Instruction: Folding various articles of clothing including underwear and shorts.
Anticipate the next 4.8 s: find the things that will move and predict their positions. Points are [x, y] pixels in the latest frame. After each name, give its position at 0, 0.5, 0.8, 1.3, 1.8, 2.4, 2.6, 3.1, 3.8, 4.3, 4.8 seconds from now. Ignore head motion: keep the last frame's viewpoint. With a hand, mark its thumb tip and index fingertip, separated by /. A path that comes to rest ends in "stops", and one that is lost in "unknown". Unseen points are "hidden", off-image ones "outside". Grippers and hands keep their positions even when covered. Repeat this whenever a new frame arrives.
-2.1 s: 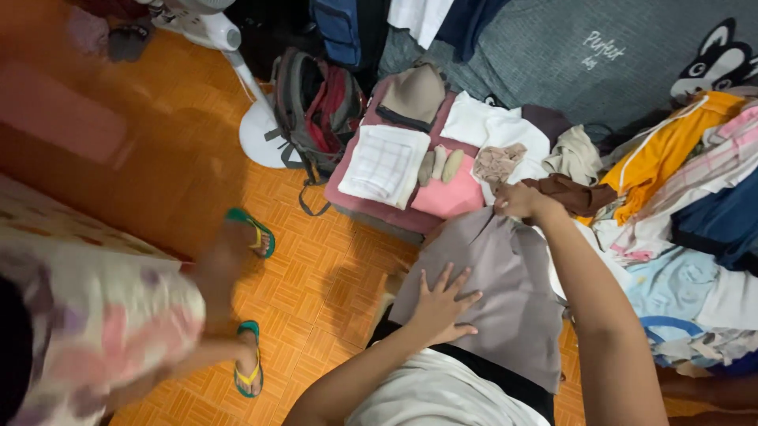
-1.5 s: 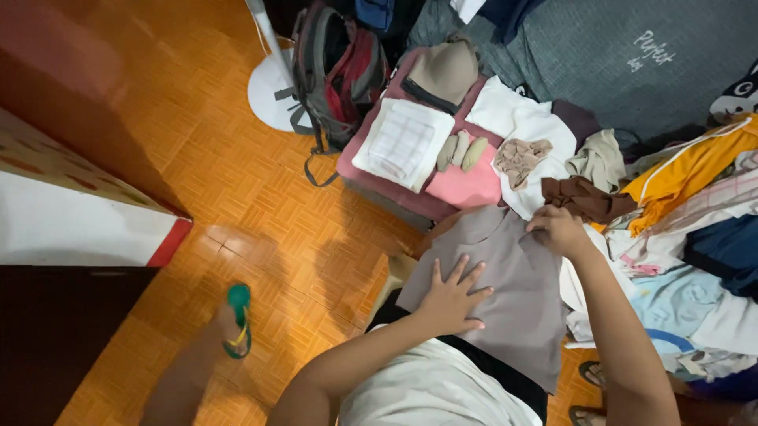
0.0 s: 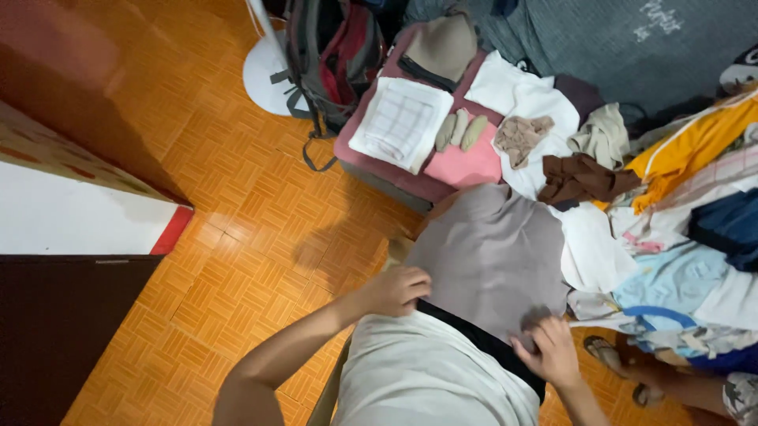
grey underwear: [491, 260] [487, 272] [492, 266] [492, 262] [494, 253] [499, 246] [499, 243] [506, 242] [511, 230] [515, 226] [517, 226]
left hand: [415, 300]/[424, 294] [394, 293]/[416, 284] [397, 292]/[417, 283] [423, 260]/[422, 254] [426, 254]/[427, 252] [426, 260]/[428, 253] [432, 244]/[432, 243] [445, 250]/[444, 244] [453, 223]/[449, 221] [462, 229]/[464, 220] [469, 209]/[470, 206]
right hand: [513, 339]/[527, 332] [552, 349]/[553, 339] [560, 334]/[559, 327] [556, 331]/[555, 325] [564, 314]/[561, 319] [545, 319]/[546, 307] [554, 296]/[553, 299] [556, 303]/[560, 297] [559, 276]/[561, 276] [559, 277]/[560, 263] [562, 257]/[566, 254]

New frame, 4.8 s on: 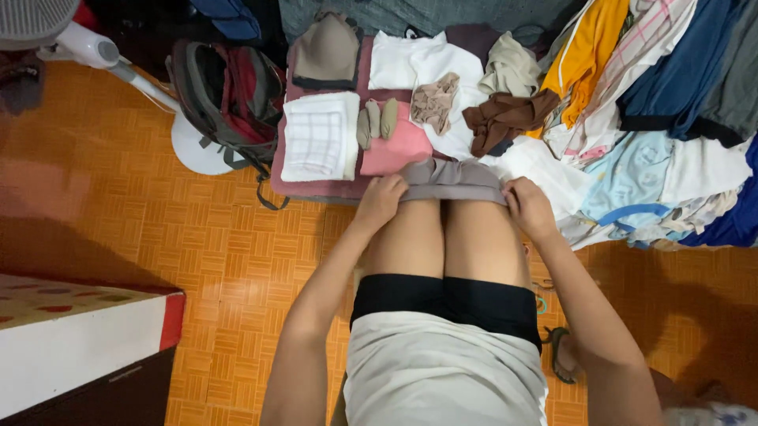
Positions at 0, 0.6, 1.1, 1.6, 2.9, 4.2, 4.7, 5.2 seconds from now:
grey underwear: [451, 183] [455, 214] [408, 246] [390, 271] [388, 251] [394, 237] [394, 253] [396, 236]
left hand: [400, 187]/[401, 184] [392, 208]/[388, 204] [383, 276]/[375, 261] [400, 311]/[377, 281] [380, 261]/[371, 239] [383, 247]/[380, 231] [397, 273]/[387, 247] [395, 242]/[389, 231]
right hand: [505, 194]/[508, 189] [529, 199]/[524, 195] [421, 192]/[431, 188] [386, 258]/[382, 258] [396, 257]/[395, 230] [397, 244]/[394, 225] [407, 256]/[404, 234] [398, 228]/[396, 218]

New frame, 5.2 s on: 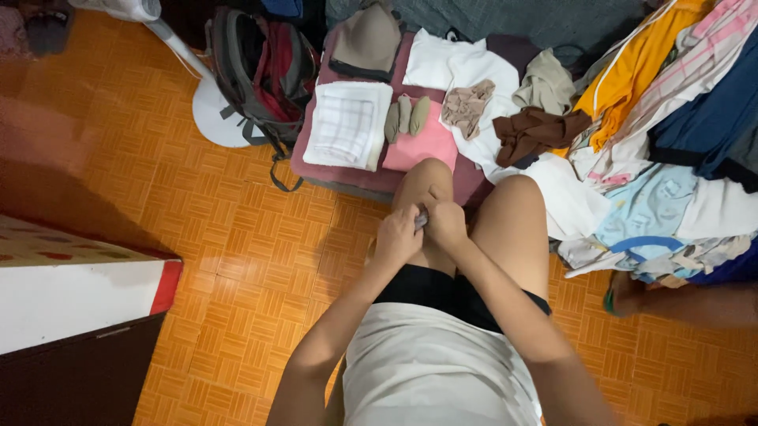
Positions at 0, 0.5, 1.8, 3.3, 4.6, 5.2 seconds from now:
grey underwear: [420, 219] [418, 221] [428, 199] [429, 221] [418, 214] [432, 206]
left hand: [418, 224]/[414, 213] [404, 220]/[405, 207] [429, 222]/[424, 209] [429, 245]/[419, 224] [406, 213]/[397, 205] [422, 222]/[419, 218]
right hand: [423, 211]/[423, 201] [424, 231]/[422, 208] [434, 195]/[434, 184] [439, 206]/[445, 207] [431, 218]/[427, 198] [445, 192]/[449, 182]

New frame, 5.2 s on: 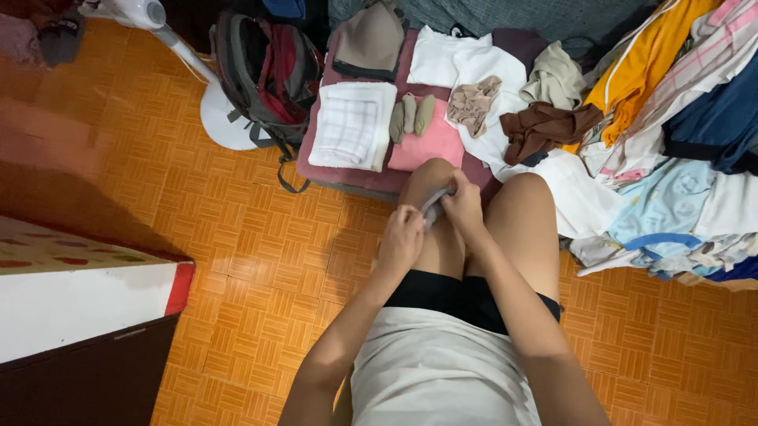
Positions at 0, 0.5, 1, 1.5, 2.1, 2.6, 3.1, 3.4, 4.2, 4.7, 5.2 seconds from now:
grey underwear: [434, 207] [436, 220] [437, 223] [439, 219] [426, 209] [429, 217] [423, 213] [442, 204] [385, 110] stops
brown underwear: [546, 129] [546, 129] [546, 129] [546, 129] [546, 129] [546, 129] [546, 129] [546, 129] [531, 117] [521, 109] [522, 130]
left hand: [424, 223]/[421, 219] [417, 222]/[415, 211] [428, 256]/[424, 241] [424, 220]/[419, 216] [405, 208]/[395, 213] [426, 210]/[418, 205] [436, 230]/[416, 198] [434, 207]/[430, 200] [396, 126]/[381, 99] [497, 135]/[494, 107] [501, 125]/[498, 117]
right hand: [447, 193]/[450, 182] [451, 229]/[452, 215] [449, 213]/[458, 213] [454, 217]/[463, 214] [454, 210]/[461, 212] [440, 207]/[446, 206] [432, 205]/[431, 199] [464, 186]/[461, 160] [514, 137]/[514, 132] [542, 109]/[547, 103] [569, 124]/[581, 112]

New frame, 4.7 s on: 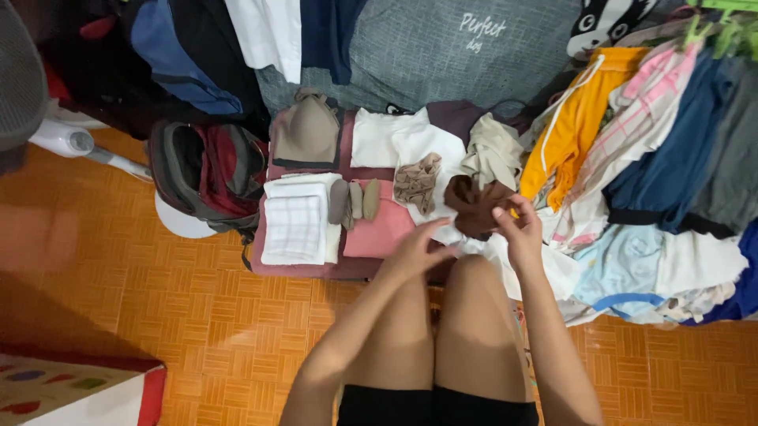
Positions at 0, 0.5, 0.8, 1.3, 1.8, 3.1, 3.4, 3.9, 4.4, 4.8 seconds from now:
brown underwear: [478, 206] [479, 263] [515, 348] [495, 362] outside [477, 392] [472, 361] [449, 272] [443, 354] [444, 378]
left hand: [456, 252]/[448, 219] [454, 266]/[450, 255] [429, 327]/[432, 308] [395, 319]/[396, 305] [443, 409]/[444, 367] [318, 371]/[319, 357] [323, 342]/[328, 332] [348, 253]/[336, 233] [346, 397]/[361, 390] outside/[365, 413]
right hand: [499, 210]/[504, 201] [527, 262]/[536, 249] [616, 324]/[626, 313] [599, 394]/[599, 383] outside [654, 369]/[650, 365] [647, 353]/[645, 324] [590, 246]/[592, 235] outside/[545, 418] [534, 391]/[526, 378]

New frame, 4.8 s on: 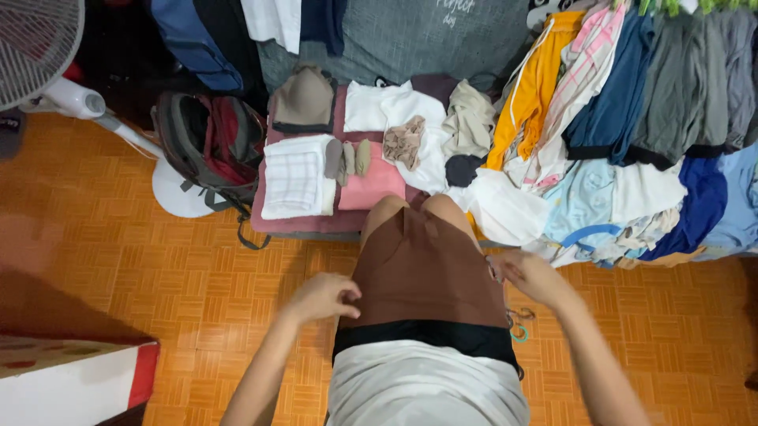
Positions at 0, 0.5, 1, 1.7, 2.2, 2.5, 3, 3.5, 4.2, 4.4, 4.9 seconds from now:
brown underwear: [424, 272] [427, 265] [420, 267] [420, 264] [418, 249] [418, 254] [418, 242] [420, 239] [415, 227] stops
left hand: [357, 315]/[357, 297] [399, 213]/[404, 207] [410, 232]/[411, 213] [345, 321]/[354, 306] [350, 275]/[349, 274] [352, 289]/[358, 283] [359, 264]/[355, 269] [367, 273]/[365, 265] [364, 248]/[362, 246] [364, 238]/[357, 246] [383, 237]/[377, 239]
right hand: [499, 270]/[492, 263] [438, 209]/[434, 203] [425, 232]/[419, 214] [500, 320]/[495, 305] [484, 267]/[489, 273] [490, 287]/[484, 278] [485, 259]/[486, 260] [482, 271]/[481, 262] [474, 242]/[473, 237] [473, 233]/[472, 231] [473, 230]/[473, 231]

